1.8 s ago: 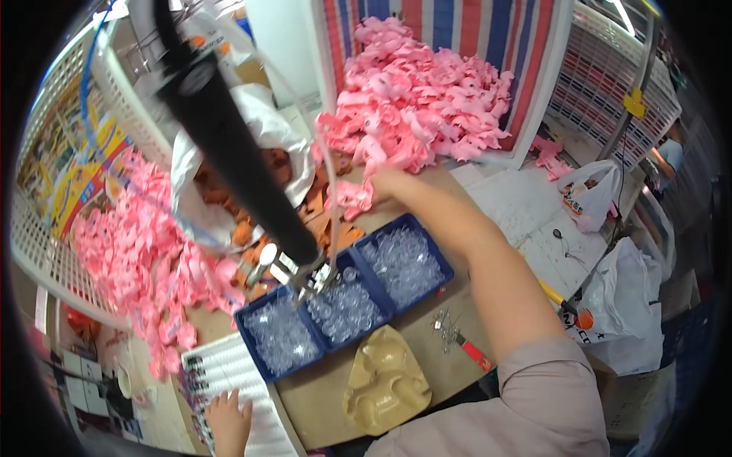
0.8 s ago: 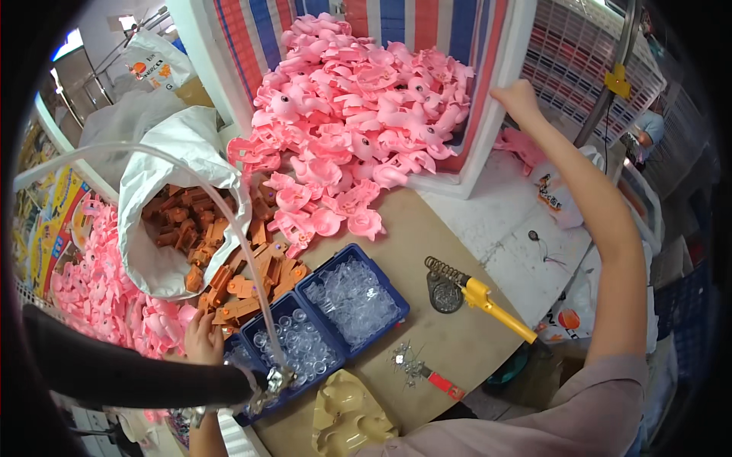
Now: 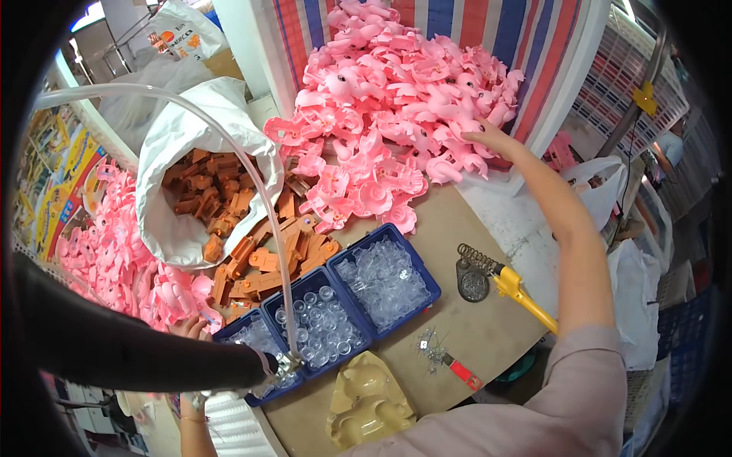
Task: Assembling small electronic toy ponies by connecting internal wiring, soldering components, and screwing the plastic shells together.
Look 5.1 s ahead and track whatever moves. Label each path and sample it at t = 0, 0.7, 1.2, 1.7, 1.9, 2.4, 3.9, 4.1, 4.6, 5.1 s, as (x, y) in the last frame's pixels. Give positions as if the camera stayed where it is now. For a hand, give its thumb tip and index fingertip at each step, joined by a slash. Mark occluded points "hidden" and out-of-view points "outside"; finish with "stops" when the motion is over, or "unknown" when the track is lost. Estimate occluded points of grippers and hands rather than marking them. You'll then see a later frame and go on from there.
pink pony shell half: hidden hidden hidden (450, 298) (420, 389) (382, 385) (378, 395) (362, 410) (361, 400) (361, 400)
orange gearbox module: hidden hidden hidden hidden hidden hidden (209, 268) (279, 414) (343, 422) (365, 444)
left hand: (205, 336)/(201, 321) (222, 328)/(218, 320) unknown
right hand: (460, 135)/(468, 117) (395, 164)/(394, 146) (399, 107)/(397, 94) (528, 318)/(539, 296) (440, 407)/(448, 393) (400, 396)/(390, 386) (389, 435)/(363, 413) (370, 433)/(351, 426) (385, 422)/(375, 422) (388, 448)/(367, 427)

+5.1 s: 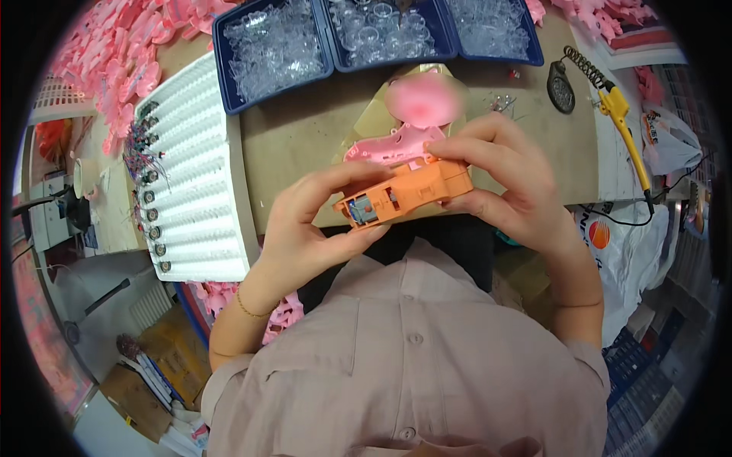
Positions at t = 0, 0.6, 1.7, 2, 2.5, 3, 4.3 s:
orange gearbox module: (405, 192) (420, 142) stops
wire harness with speaker and LEDs: hidden hidden (122, 194) (110, 187) (314, 180) (351, 151) (348, 173)
left hand: (379, 228)/(377, 170) (409, 185)/(393, 148) (103, 201)/(104, 194) (90, 228)/(91, 214) (312, 213)/(293, 170) (341, 192)/(319, 154) (342, 188)/(295, 134)
right hand: (447, 209)/(435, 148) (445, 158)/(434, 108) (278, 265)/(238, 240) (280, 269)/(244, 240) (360, 210)/(356, 180) (353, 171)/(353, 161) (355, 140)/(352, 123)

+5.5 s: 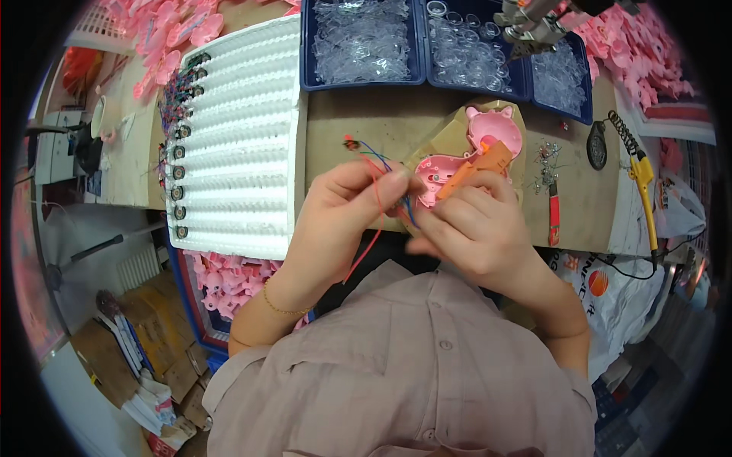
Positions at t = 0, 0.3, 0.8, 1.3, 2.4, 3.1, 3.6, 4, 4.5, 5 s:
wire harness with speaker and LEDs: (389, 185) (430, 205) (422, 206) (410, 208) (378, 199) (395, 172) stops
yellow soldering iron: (642, 178) (642, 178) (642, 178) (642, 178) (642, 178) (650, 170) (621, 254) (518, 295) (507, 286) (518, 293)
left hand: (395, 175)/(413, 177) (422, 219)/(410, 211) (411, 198)/(420, 194) (393, 188)/(403, 193) (334, 185)/(336, 182) (422, 210)/(425, 198) (432, 216)/(436, 205) (439, 215)/(437, 206) stops
right hand: (422, 242)/(429, 204) (429, 205)/(438, 163) (438, 217)/(444, 181) (438, 221)/(436, 195) (448, 189)/(437, 165) (654, 173)/(660, 157) (632, 283)/(648, 258) (518, 333)/(549, 288) (496, 313)/(515, 276) (523, 325)/(515, 279)

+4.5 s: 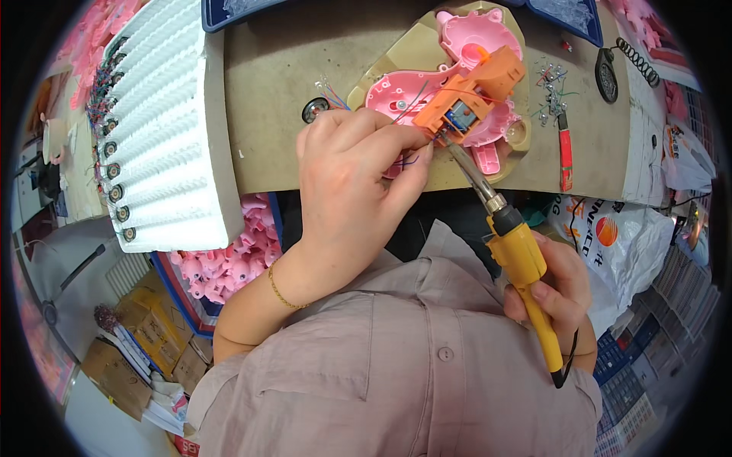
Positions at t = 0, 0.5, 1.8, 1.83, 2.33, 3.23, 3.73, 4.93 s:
wire harness with speaker and LEDs: (343, 110) (342, 109) (388, 112) (387, 112) (387, 112) (423, 160) (411, 165) (369, 161)
yellow soldering iron: (518, 256) (533, 265) (568, 233) (568, 233) (574, 236) (591, 239) (564, 244) (619, 210)
left hand: (420, 153)/(414, 146) (419, 153)/(416, 146) (428, 151)/(422, 144) (428, 150)/(422, 143) (427, 150)/(422, 143) (429, 162)/(432, 150) (421, 167)/(423, 154) (435, 184)/(468, 161)
right hand: (504, 289)/(531, 244) (539, 309)/(526, 243) (554, 296)/(598, 218) (553, 297)/(598, 218) (558, 303)/(608, 234) (577, 328)/(612, 249) (584, 290)/(559, 219) (598, 256)/(625, 220)

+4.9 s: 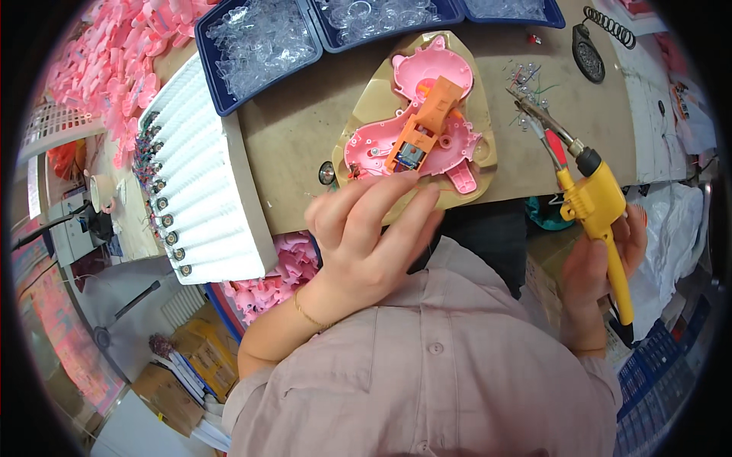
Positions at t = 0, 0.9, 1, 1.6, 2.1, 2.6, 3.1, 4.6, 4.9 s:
wire harness with speaker and LEDs: (348, 174) (348, 174) (348, 174) (348, 174) (348, 174) (348, 174) (348, 174) (350, 145) (358, 137)
yellow soldering iron: (595, 201) (595, 177) (587, 178) (538, 209) (534, 221) (676, 161) (647, 76) stops
left hand: (410, 212)/(424, 190) (383, 139)/(382, 123) (405, 157)/(403, 145) (425, 162)/(421, 158) (424, 160)/(420, 157) (408, 168)/(399, 164) (320, 195)/(313, 177) (366, 182)/(346, 161) (353, 199)/(344, 181)
right hand: (593, 251)/(621, 207) (602, 221)/(621, 178) (591, 235)/(615, 182) (552, 282)/(569, 207) (564, 267)/(525, 226) (672, 190)/(682, 162) (609, 123)/(600, 115) (397, 169)/(385, 155) (400, 169)/(394, 152)

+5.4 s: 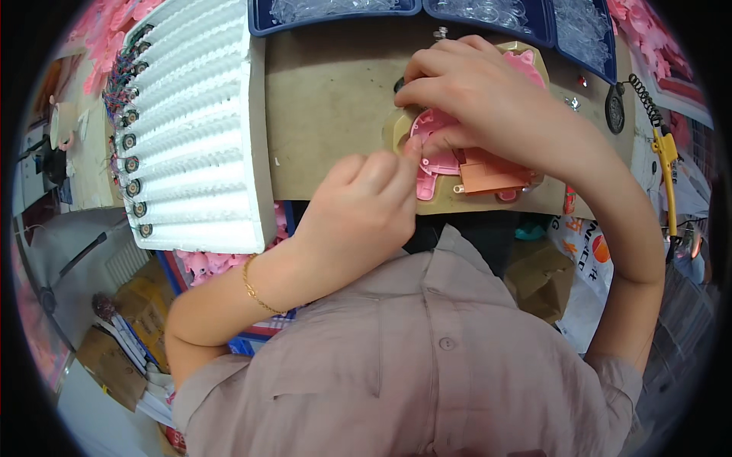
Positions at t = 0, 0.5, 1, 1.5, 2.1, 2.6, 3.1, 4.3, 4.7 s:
orange gearbox module: (494, 169) (504, 156) (490, 193) (473, 202) (473, 202) (473, 202) (473, 202) (464, 198) (475, 157)
wire harness with speaker and LEDs: (416, 117) (449, 95) (462, 94) (441, 98) (487, 104) (478, 104) (467, 113) (455, 67) (444, 86)
left hand: (393, 192)/(415, 142) (385, 201)/(410, 158) (464, 92)/(451, 84) (269, 144)/(240, 101) (467, 111)/(480, 83) (464, 112)/(468, 95) (465, 104)/(466, 89) (463, 91)/(449, 87) (410, 103)/(406, 71)
right hand: (437, 136)/(417, 103) (548, 146)/(545, 114) (525, 211)/(533, 200) (451, 48)/(456, 33) (534, 160)/(543, 152) (517, 167)/(512, 154) (473, 144)/(475, 130) (473, 238)/(493, 181) (503, 184)/(488, 130)

